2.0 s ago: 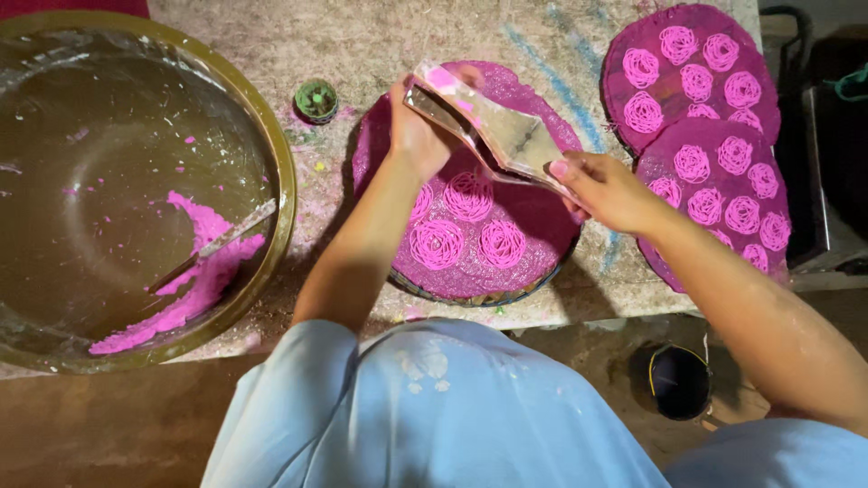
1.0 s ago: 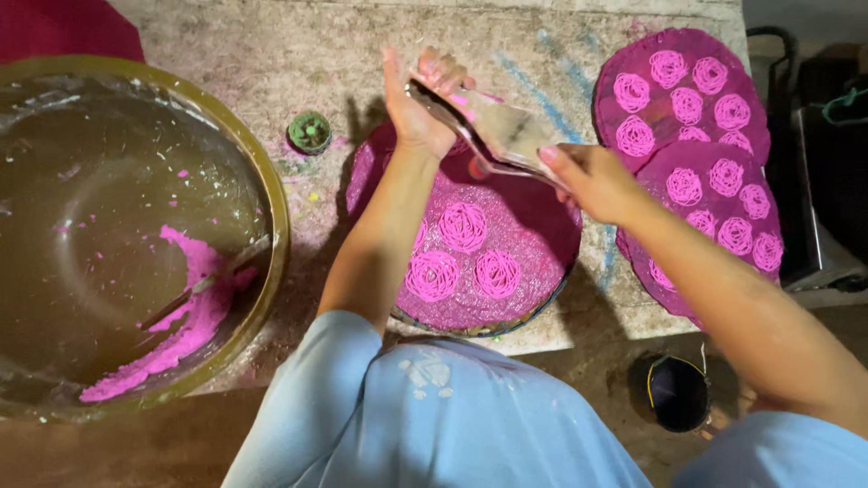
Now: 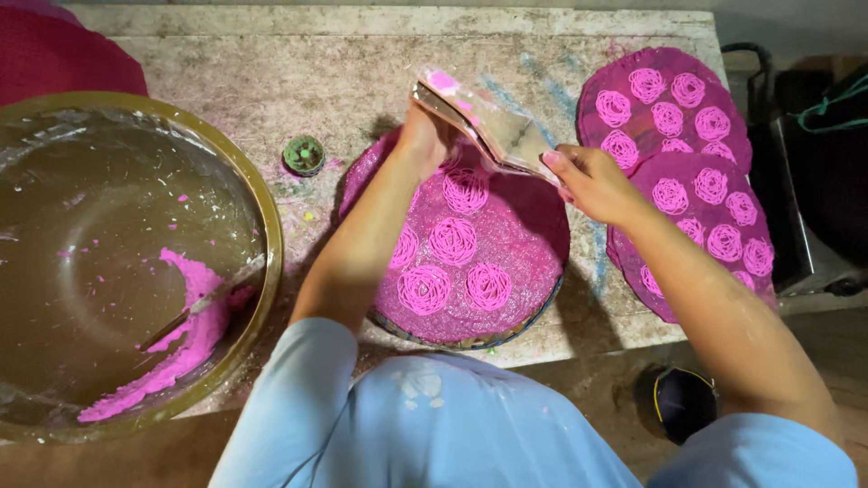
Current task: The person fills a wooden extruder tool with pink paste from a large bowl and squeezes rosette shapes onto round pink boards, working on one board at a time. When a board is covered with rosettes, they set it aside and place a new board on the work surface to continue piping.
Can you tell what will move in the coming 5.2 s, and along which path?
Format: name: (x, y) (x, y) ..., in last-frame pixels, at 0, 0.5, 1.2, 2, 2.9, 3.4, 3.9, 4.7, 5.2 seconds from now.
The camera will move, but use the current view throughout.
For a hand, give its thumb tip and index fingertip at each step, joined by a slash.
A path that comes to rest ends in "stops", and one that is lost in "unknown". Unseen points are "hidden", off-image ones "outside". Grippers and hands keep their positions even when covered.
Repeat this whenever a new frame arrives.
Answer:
wooden extruder press: (499, 136) (537, 112) outside outside outside outside (31, 323) outside outside
flat paste spatula: (203, 301) (203, 301) (203, 301) (203, 301) (223, 300) (52, 318) (9, 338) (5, 315) (4, 303)
left hand: (423, 68)/(466, 88) (459, 168)/(461, 124) (251, 475)/(262, 447) (25, 390)/(12, 358) outside outside (67, 336)/(41, 311) (33, 320)/outside outside
right hand: (547, 156)/(556, 183) (571, 149)/(572, 173) (298, 484)/(310, 407) (187, 278)/(140, 249) (263, 302)/(235, 295) (70, 334)/(48, 326) (9, 353)/outside outside (78, 317)/(9, 293)

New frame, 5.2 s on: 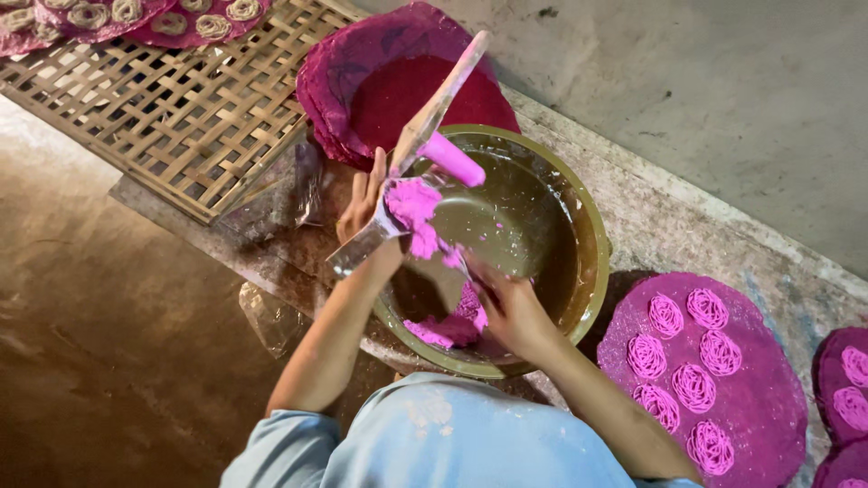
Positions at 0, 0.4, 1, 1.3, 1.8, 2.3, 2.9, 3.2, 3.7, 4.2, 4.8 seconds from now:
wooden extruder press: (407, 187) (414, 185) (434, 242) (441, 234) (443, 241) (414, 197) (385, 175) (513, 265) (674, 435) (761, 432) outside
flat paste spatula: (445, 249) (453, 241) (464, 264) (463, 262) (460, 259) (457, 256) (460, 277) (515, 323) stops
round pink mesh board: (701, 380) (701, 380) (701, 380) (701, 380) (701, 380) (701, 380) (701, 380) (701, 380) (701, 380) (701, 380) (669, 372)
left hand: (405, 196)/(394, 160) (417, 210)/(394, 152) (439, 266)/(433, 243) (439, 275)/(446, 227) (448, 275)/(455, 227) (423, 204)/(416, 173) (404, 199)/(376, 152) (484, 311)/(497, 296) (639, 446)/(634, 413) (729, 477)/(738, 427) (585, 336)/(588, 300)
right hand: (481, 287)/(467, 249) (482, 279)/(475, 251) (505, 274)/(503, 266) (485, 271)/(490, 266) (488, 278)/(487, 268) (480, 283)/(464, 240) (490, 308)/(473, 284) (597, 272)/(567, 233) outside outside/(765, 459) outside

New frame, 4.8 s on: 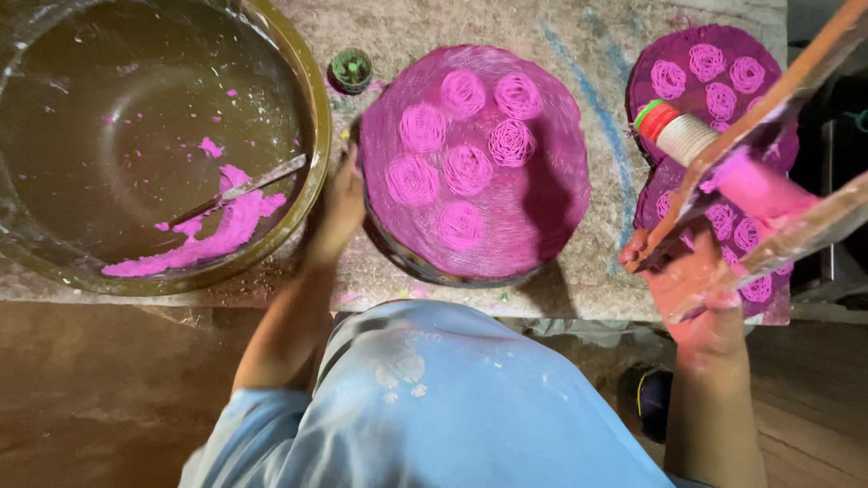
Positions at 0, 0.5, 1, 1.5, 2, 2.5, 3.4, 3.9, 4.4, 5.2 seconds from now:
wooden extruder press: (753, 190) (531, 245) (519, 215) (527, 219) (548, 201) (571, 202) (560, 173) (578, 171) (614, 172) (602, 141)
left hand: (364, 166)/(352, 124) (425, 134)/(497, 99) (423, 122)/(450, 118) (430, 117)/(453, 120) (483, 144)/(509, 174) (466, 174)/(483, 153) (488, 63)/(514, 84) (535, 93)/(561, 118) (517, 190)/(525, 151) (539, 22)/(560, 57)
right hand: (720, 302)/(666, 211) (615, 278)/(540, 296) (580, 259)/(566, 299) (581, 259)/(571, 296) (599, 248)/(580, 273) (623, 250)/(584, 271) (614, 212)/(600, 247) (630, 212)/(618, 245) (657, 218)/(632, 239) (654, 176)/(648, 210)

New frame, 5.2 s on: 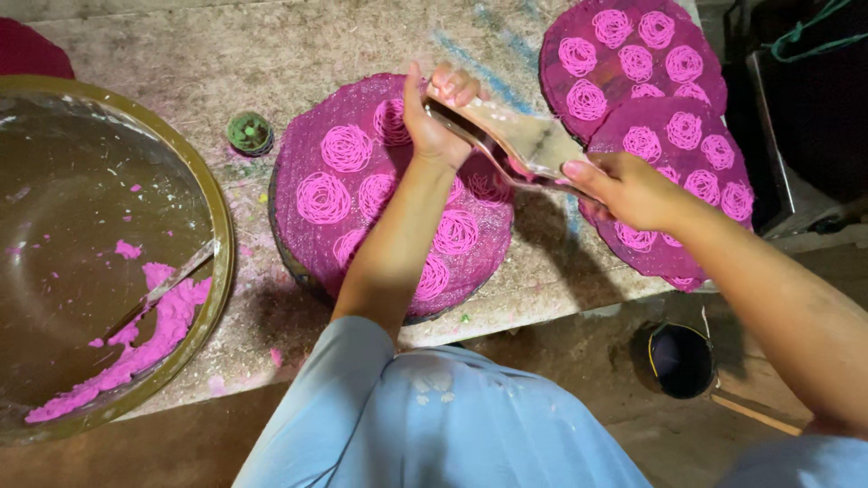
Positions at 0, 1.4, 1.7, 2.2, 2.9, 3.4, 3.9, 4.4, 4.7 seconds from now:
wooden extruder press: (515, 140) (493, 50) (442, 44) stops
round pink mesh board: (393, 197) (393, 197) (393, 197) (396, 198) (397, 192) (395, 179) (438, 185) (641, 228) (615, 229)
left hand: (402, 48)/(433, 77) (357, 202)/(349, 167) (298, 245)/(267, 215) (292, 243)/(271, 204) (298, 249)/(282, 220) (332, 226)/(313, 213) (348, 192)/(324, 159) (551, 166)/(559, 123) (499, 175)/(506, 136)
right hand: (566, 169)/(575, 200) (511, 74)/(539, 84) (451, 59)/(483, 43) (474, 131)/(482, 119) (478, 137)/(491, 123) (517, 127)/(523, 116) (538, 156)/(540, 130) (685, 236)/(698, 220) (624, 197)/(645, 179)

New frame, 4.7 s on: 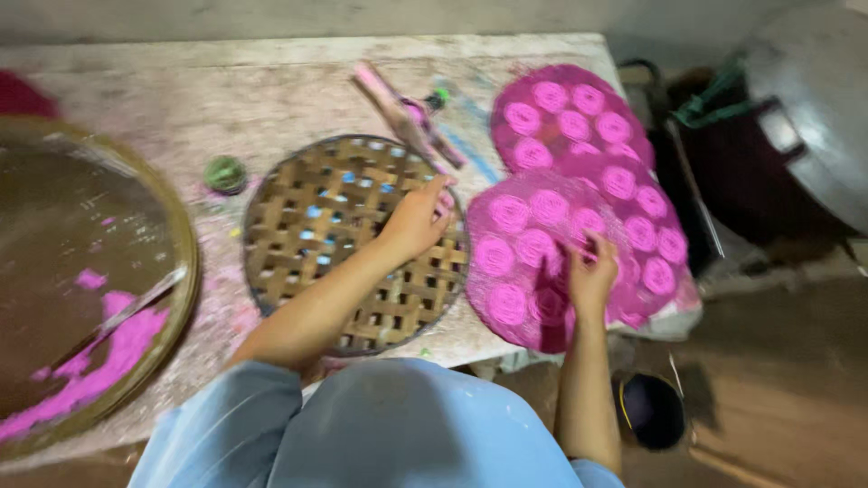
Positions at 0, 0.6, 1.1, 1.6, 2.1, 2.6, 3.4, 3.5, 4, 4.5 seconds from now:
wooden extruder press: (411, 118) (400, 97) (376, 67) (448, 145) (541, 180) (552, 234) (344, 259) (334, 264) (346, 262) (353, 242)
round pink mesh board: (545, 258) (521, 253) stops
round dark red mesh board: (20, 95) (20, 95) outside outside (242, 57) (371, 231) (364, 226) stops
left hand: (452, 215)/(457, 181) outside outside outside (279, 179)/(270, 154) (301, 278)/(309, 265) (186, 220)/(232, 240) (184, 225)/(229, 245) (198, 221)/(238, 242) (290, 226)/(337, 232)
right hand: (567, 238)/(583, 221) (392, 129)/(403, 115) (350, 155)/(354, 156) (423, 228)/(421, 220) (518, 276)/(494, 254) (542, 319)/(520, 288) (381, 274)/(407, 308) (370, 279)/(404, 311) (376, 270)/(407, 293) (386, 259)/(407, 275)

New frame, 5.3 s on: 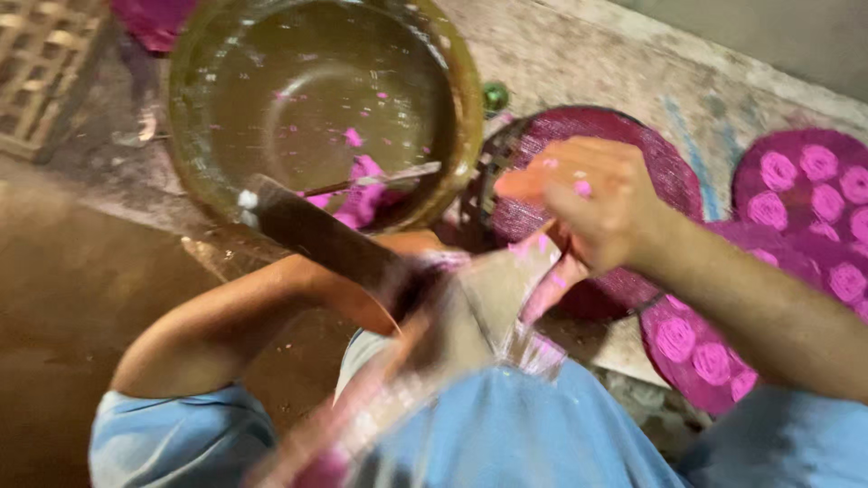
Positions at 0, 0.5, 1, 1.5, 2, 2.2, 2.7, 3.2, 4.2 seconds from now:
wooden extruder press: (448, 312) (292, 236) (251, 134) (226, 148) (228, 156) (230, 155) (234, 110) (248, 90) (239, 46)
flat paste spatula: (373, 180) (373, 180) (373, 180) (383, 155) (375, 199) (349, 215) (346, 148) (239, 65) (305, 111)
left hand: (444, 292)/(471, 272) (234, 227)/(241, 211) (252, 170)/(260, 152) (264, 166)/(240, 149) (267, 162)/(232, 124) (266, 158)/(226, 118) (246, 123)/(219, 60) (262, 105)/(233, 51) (253, 72)/outside
right hand: (521, 313)/(514, 207) (414, 240)/(426, 221) (404, 139)/(399, 119) (433, 150)/(415, 147) (414, 217)/(409, 209) (387, 232)/(372, 225) (417, 162)/(404, 162) (315, 76)/(302, 71) (352, 149)/(347, 120)

